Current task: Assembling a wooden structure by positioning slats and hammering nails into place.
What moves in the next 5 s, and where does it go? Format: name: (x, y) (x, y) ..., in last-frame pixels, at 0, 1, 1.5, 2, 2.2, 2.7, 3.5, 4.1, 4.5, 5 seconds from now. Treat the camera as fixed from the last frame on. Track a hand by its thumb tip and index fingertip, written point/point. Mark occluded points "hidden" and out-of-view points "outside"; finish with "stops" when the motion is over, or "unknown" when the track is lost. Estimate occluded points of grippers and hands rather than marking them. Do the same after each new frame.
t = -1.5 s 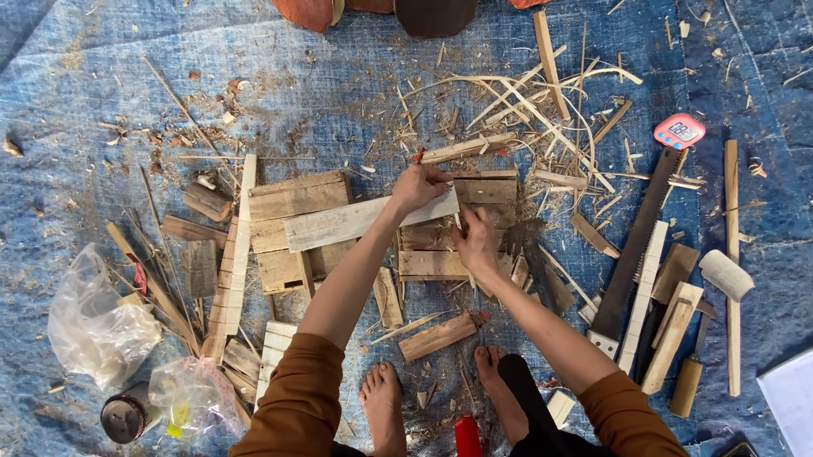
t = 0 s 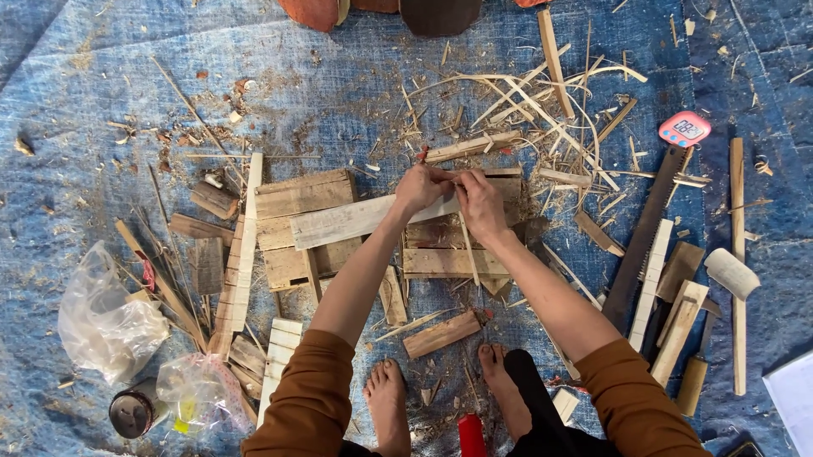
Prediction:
left hand: (446, 186)/(452, 179) (447, 189)/(457, 179) (454, 193)/(457, 188) (449, 194)/(457, 189) (449, 216)/(459, 189) (450, 221)/(459, 187) (450, 220)/(455, 187) (453, 221)/(453, 188) (454, 222)/(454, 188) (461, 222)/(454, 189)
right hand: (457, 185)/(455, 181) (453, 203)/(454, 183) (452, 202)/(461, 187) (452, 204)/(462, 191) (450, 203)/(460, 191) (449, 201)/(461, 190) (451, 208)/(460, 194) (465, 244)/(468, 210) stops

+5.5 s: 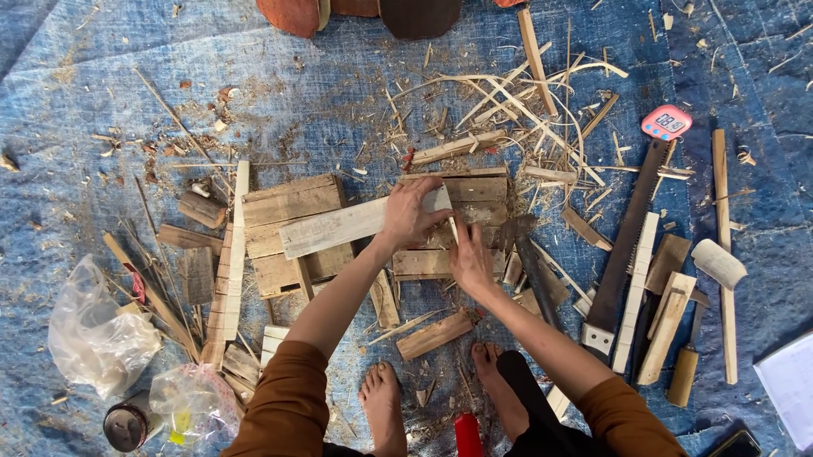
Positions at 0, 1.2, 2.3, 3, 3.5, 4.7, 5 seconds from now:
dark claw hammer: (532, 267) (532, 267) (532, 267) (532, 267) (532, 267) (538, 257) (521, 247)
right hand: (455, 242)/(457, 207) (459, 254)/(460, 219) (459, 253)/(459, 221) (459, 253)/(459, 222) (460, 254)/(459, 223) (529, 271)/(538, 262) (505, 256)/(517, 255)

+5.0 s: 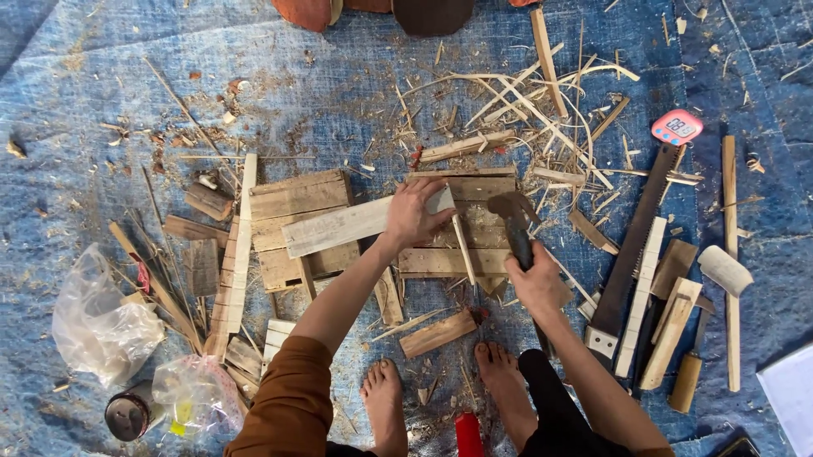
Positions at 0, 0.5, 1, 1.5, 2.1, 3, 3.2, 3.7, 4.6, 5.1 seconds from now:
long whitish plank with a nailed side piece: (367, 220) (361, 224) (363, 225) (362, 222) (315, 262) (368, 345) (420, 289) (459, 224) (413, 211) (377, 223)
short pale wooden slat: (464, 245) (464, 245) (464, 245) (468, 229) (542, 233) (521, 279) (547, 320) (666, 288) (587, 227) (575, 251)
dark claw hammer: (523, 251) (530, 250) (559, 271) (553, 288) stops
left hand: (455, 213)/(448, 183) (448, 213)/(439, 183) (450, 215)/(441, 183) (450, 219)/(437, 175) (448, 264)/(443, 204) (477, 330)/(447, 301) (432, 313)/(414, 288) (358, 226)/(369, 211) (306, 248)/(311, 252) (279, 233)/(284, 230)
right hand: (508, 260)/(519, 259) (519, 259)/(531, 247) (548, 275)/(566, 257) (459, 267)/(472, 229) (489, 237)/(484, 210) (471, 271)/(476, 247) (475, 285)/(485, 262) (581, 237)/(592, 208) (541, 211)/(543, 203) (512, 233)/(523, 211)

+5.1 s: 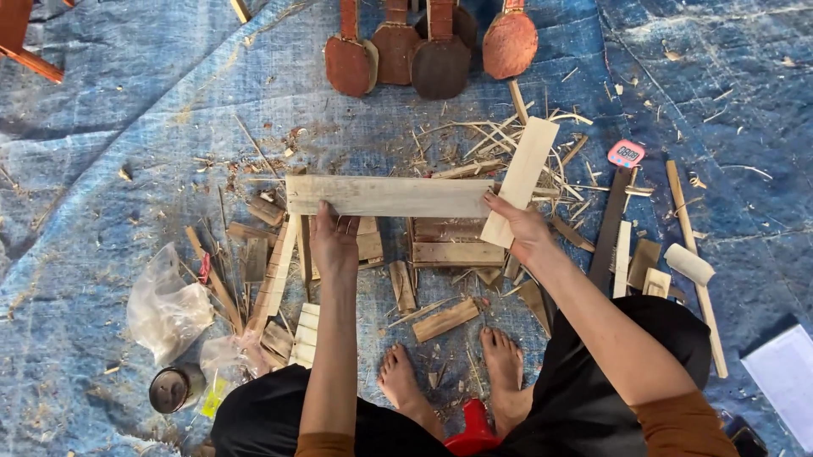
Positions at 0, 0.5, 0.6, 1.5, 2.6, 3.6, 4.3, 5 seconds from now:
long whitish plank with a nailed side piece: (390, 197) (390, 199) (389, 197) (371, 194) (444, 145) (412, 177) (388, 160) (387, 174)
short pale wooden slat: (521, 180) (519, 181) (519, 178) (475, 185) (593, 166) (516, 174) (463, 162) (469, 175)
left hand: (321, 204)/(324, 205) (326, 207)/(324, 208) (330, 207)/(328, 205) (331, 208)/(332, 208) (378, 246)/(387, 214) (324, 166)/(322, 163) (321, 151)/(324, 148) (361, 138)/(359, 123)
right hand: (486, 200)/(494, 194) (486, 196)/(491, 193) (487, 193)/(492, 187) (483, 202)/(475, 197) (564, 164)/(566, 153) (481, 173)/(502, 172) (447, 166)/(459, 170) (457, 174)/(459, 169)

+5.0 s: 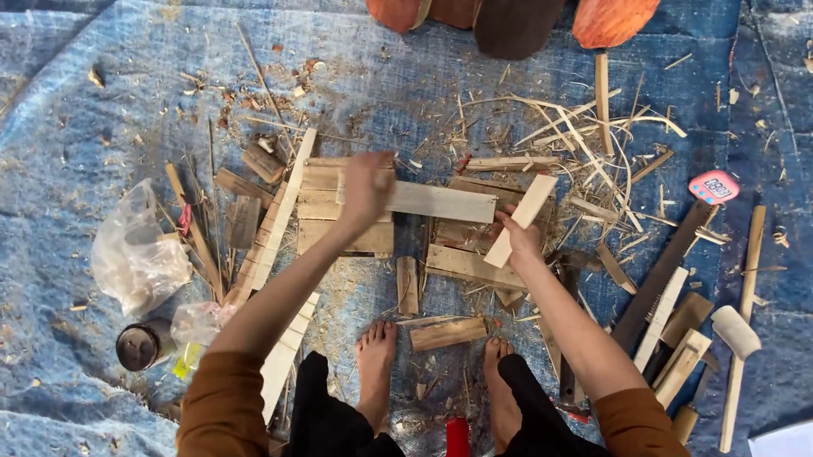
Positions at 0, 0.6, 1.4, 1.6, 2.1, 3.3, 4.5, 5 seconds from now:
long whitish plank with a nailed side piece: (419, 199) (385, 193) (392, 198) stops
short pale wooden slat: (521, 220) (490, 211) (474, 230) (473, 231) (471, 233) stops
left hand: (392, 173)/(392, 153) (458, 216)/(463, 176) (466, 214)/(469, 177) (468, 215)/(469, 177) (466, 216)/(469, 180) (465, 192)/(471, 188) stops
right hand: (507, 218)/(510, 206) (490, 221)/(502, 200) (471, 234)/(475, 205) (471, 235)/(474, 203) (463, 234)/(477, 202) (461, 211)/(470, 193) (464, 228)/(471, 198) (463, 229)/(473, 198)

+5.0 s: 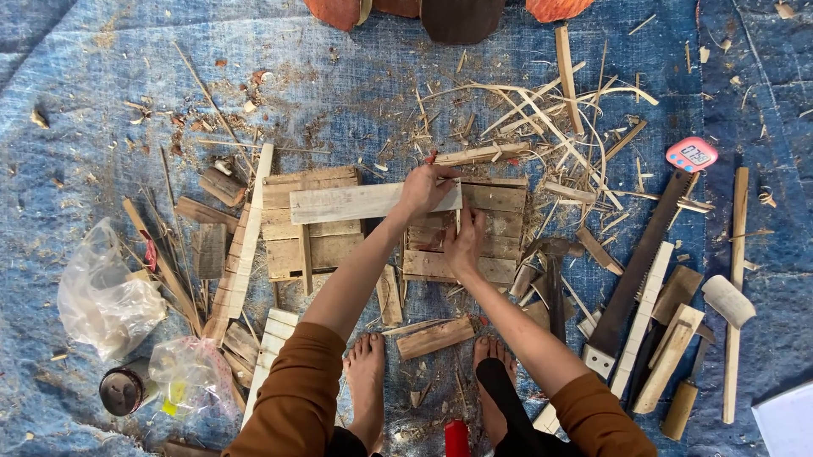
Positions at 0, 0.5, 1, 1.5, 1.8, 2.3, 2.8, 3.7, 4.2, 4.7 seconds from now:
right hand: (451, 227)/(461, 195) (451, 229)/(461, 196) (453, 228)/(461, 194) (454, 228)/(461, 196) (454, 228)/(461, 196) (450, 212)/(465, 178) (455, 199)/(455, 176) (455, 197)/(455, 176) (456, 199)/(457, 173) (448, 215)/(463, 190)

